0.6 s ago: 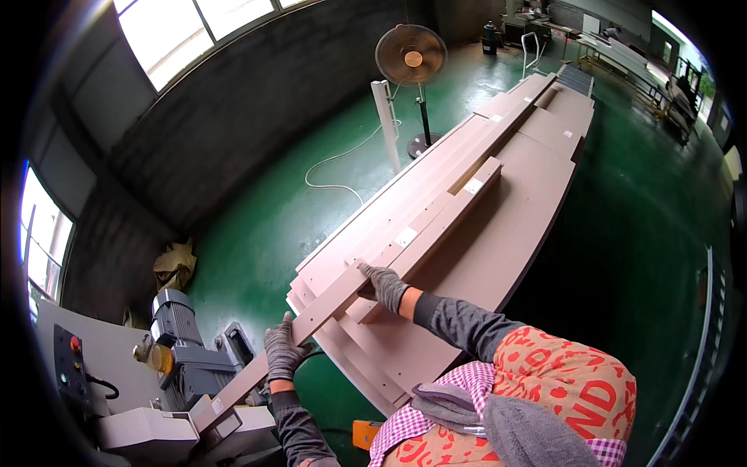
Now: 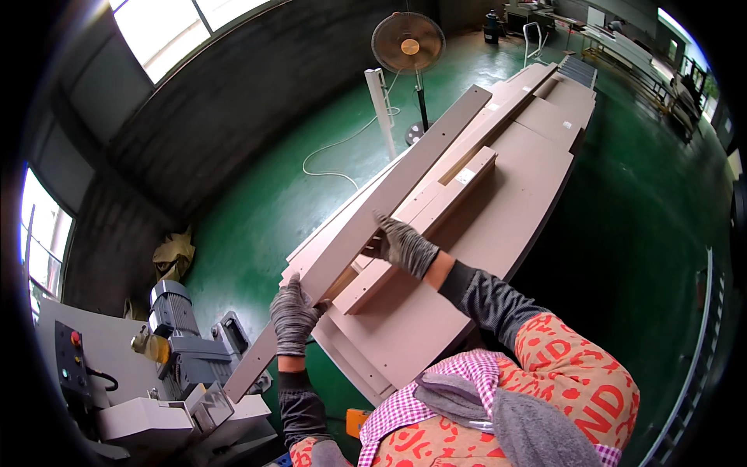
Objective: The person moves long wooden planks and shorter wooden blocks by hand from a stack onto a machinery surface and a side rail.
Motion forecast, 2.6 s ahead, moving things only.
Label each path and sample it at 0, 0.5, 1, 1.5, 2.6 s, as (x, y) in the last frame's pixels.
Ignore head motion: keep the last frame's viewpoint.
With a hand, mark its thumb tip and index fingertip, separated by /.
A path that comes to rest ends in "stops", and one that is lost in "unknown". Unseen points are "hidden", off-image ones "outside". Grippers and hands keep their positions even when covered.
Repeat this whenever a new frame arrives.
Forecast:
long pale wooden plank: (364, 226) (395, 194) (404, 174) (387, 180) (377, 190)
left hand: (324, 307)/(297, 278) (288, 361)/(260, 339) (303, 308)/(276, 282) (325, 268)/(303, 249) (312, 278)/(297, 266)
right hand: (379, 202)/(374, 209) (414, 177)/(407, 181) (422, 167)/(414, 180) (566, 248)/(554, 242) (562, 309)/(557, 312)

